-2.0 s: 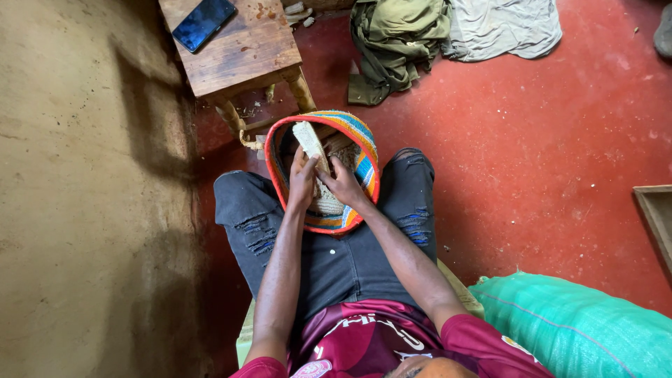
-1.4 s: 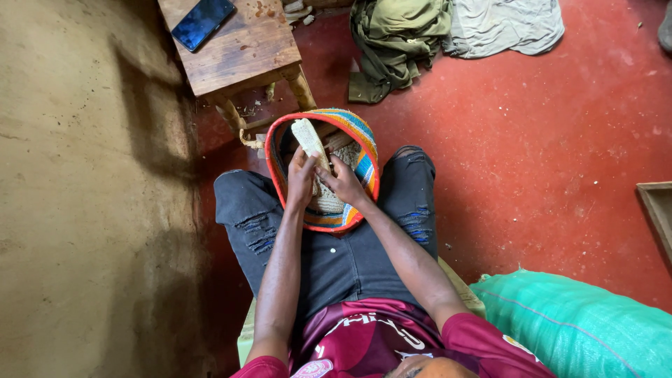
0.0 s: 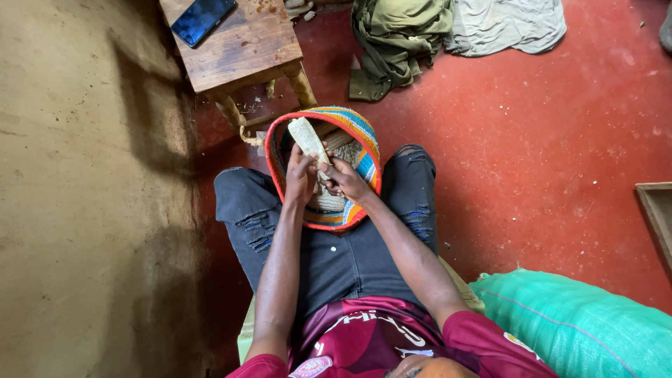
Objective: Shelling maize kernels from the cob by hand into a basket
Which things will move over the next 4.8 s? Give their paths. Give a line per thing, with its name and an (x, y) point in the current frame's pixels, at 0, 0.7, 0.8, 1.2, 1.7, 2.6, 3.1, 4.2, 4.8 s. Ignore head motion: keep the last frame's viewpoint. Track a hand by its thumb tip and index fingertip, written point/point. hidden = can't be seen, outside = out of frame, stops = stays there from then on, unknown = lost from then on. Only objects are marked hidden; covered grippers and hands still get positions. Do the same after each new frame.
white maize cob: (312, 146) (311, 148) (308, 149) (313, 148) (316, 144) (312, 145) (305, 148) (324, 153) (323, 155)
right hand: (320, 163)/(316, 158) (321, 165)/(318, 166) (319, 167)/(317, 171) (318, 165)/(318, 164) (329, 155)/(325, 163) (326, 155)/(327, 187) (332, 151)/(328, 175) (320, 170)/(322, 161) (326, 160)/(321, 154)

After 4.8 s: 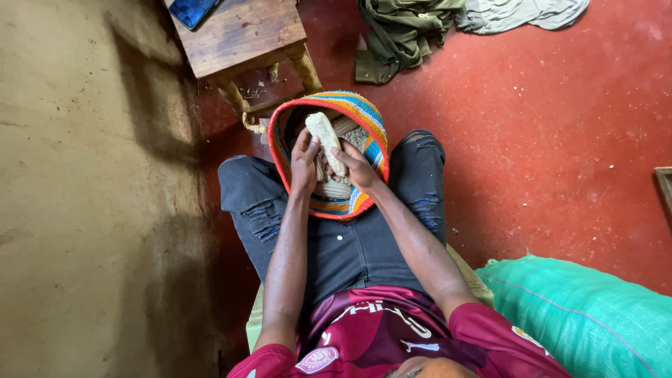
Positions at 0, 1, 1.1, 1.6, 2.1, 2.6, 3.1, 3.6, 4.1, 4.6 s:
left hand: (318, 137)/(317, 123) (317, 138)/(315, 122) (320, 139)/(318, 124) (321, 137)/(317, 122) (329, 139)/(321, 122) (322, 136)/(326, 127) (322, 138)/(329, 132) (329, 141)/(329, 133) (325, 134)/(325, 124) (319, 135)/(322, 127)

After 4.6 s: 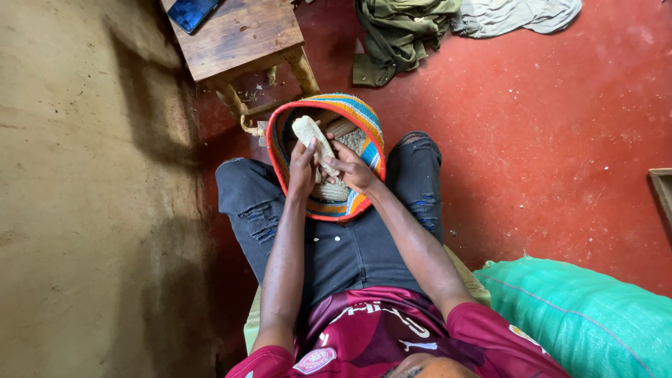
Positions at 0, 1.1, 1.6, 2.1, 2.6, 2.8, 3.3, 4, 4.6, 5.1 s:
left hand: (317, 136)/(320, 129) (305, 135)/(291, 124) (313, 136)/(302, 136) (320, 137)/(310, 132) (319, 137)/(303, 130) (321, 141)/(303, 132) (331, 148)/(314, 122) (321, 139)/(318, 131) (315, 137)/(315, 134) (313, 139)/(314, 134)
right hand: (322, 159)/(317, 140) (314, 163)/(311, 151) (317, 156)/(316, 155) (331, 145)/(325, 162) (326, 150)/(325, 166) (330, 143)/(328, 165) (341, 135)/(334, 152) (321, 162)/(316, 155) (324, 154)/(318, 150) (321, 162)/(316, 156)

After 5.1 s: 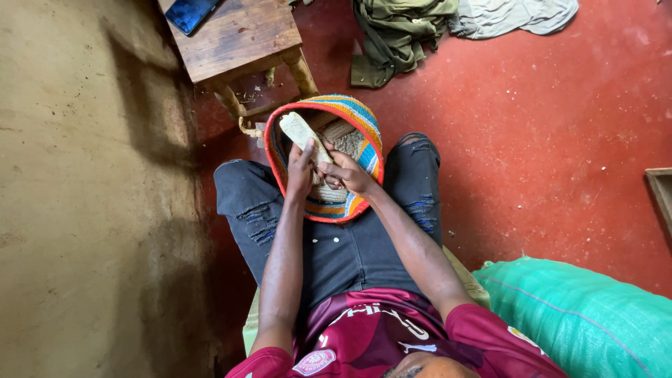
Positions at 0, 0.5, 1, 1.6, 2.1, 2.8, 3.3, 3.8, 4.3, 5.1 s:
white maize cob: (307, 141) (310, 141) (309, 142) (309, 138) (300, 141) (299, 144) (303, 146) (306, 147) (308, 157) (316, 156)
left hand: (311, 141)/(312, 136) (318, 142)/(316, 136) (318, 140)/(314, 132) (321, 147)/(308, 130) (308, 140)/(295, 125) (311, 140)/(300, 132) (287, 138)/(285, 128) (297, 135)/(301, 131) (292, 137)/(302, 140) (305, 121)/(318, 127)
right hand: (319, 164)/(314, 158) (320, 158)/(317, 159) (318, 161)/(317, 153) (325, 152)/(321, 165) (321, 153)/(319, 163) (315, 162)/(316, 168) (316, 159)/(314, 171) (312, 158)/(314, 162) (314, 155)/(311, 170) (312, 142)/(308, 140)

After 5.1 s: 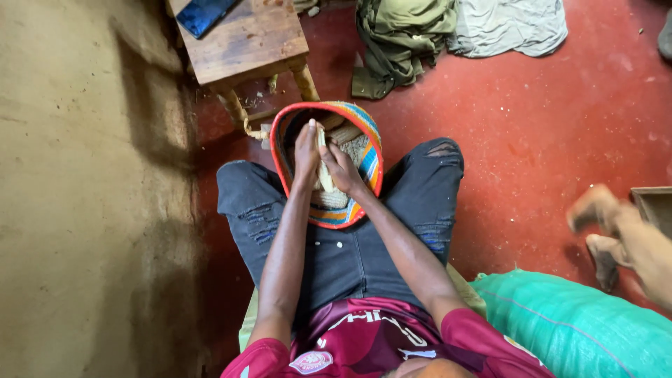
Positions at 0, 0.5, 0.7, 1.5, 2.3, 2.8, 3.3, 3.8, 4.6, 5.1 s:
white maize cob: (322, 158) (327, 165) (329, 165) (335, 167) (335, 167) (335, 167) (325, 166) (324, 166) (315, 164) (322, 167)
left hand: (314, 123)/(325, 129) (320, 131)/(332, 137) (317, 132)/(329, 139) (329, 134)/(339, 134) (326, 136)/(333, 141) (324, 139)/(331, 143) (321, 134)/(316, 138) (322, 138)/(318, 139) (314, 136)/(310, 133) (316, 139)/(315, 132)
right hand: (320, 143)/(315, 142) (319, 141)/(317, 135) (329, 133)/(321, 149) (329, 139)/(326, 158) (329, 132)/(325, 153) (339, 137)/(333, 157) (325, 144)/(316, 153) (324, 147)/(315, 153) (318, 153)/(313, 153) (320, 151)/(322, 168)

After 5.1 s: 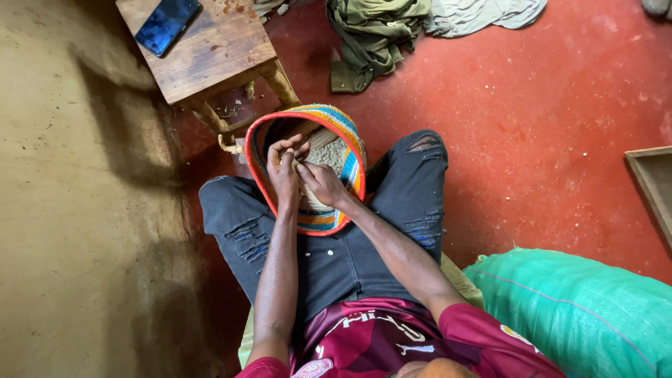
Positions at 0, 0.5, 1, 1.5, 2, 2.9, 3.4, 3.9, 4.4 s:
white maize cob: (300, 178) (301, 177) (304, 177) (293, 168) (301, 166) (294, 166) (285, 168) stops
left hand: (291, 150)/(290, 144) (291, 145)/(303, 144) (300, 150)/(294, 138) (286, 146)/(276, 134) (291, 143)/(295, 141) (275, 143)/(284, 137) (259, 147)/(272, 145) (260, 147)/(275, 140) (264, 147)/(276, 140)
right hand: (296, 164)/(302, 179) (299, 159)/(301, 177) (307, 161)/(307, 177) (298, 167)/(294, 177) (305, 155)/(305, 176) (305, 164)/(293, 163) (294, 169)/(291, 178) (301, 166)/(290, 160) (299, 166)/(291, 162)

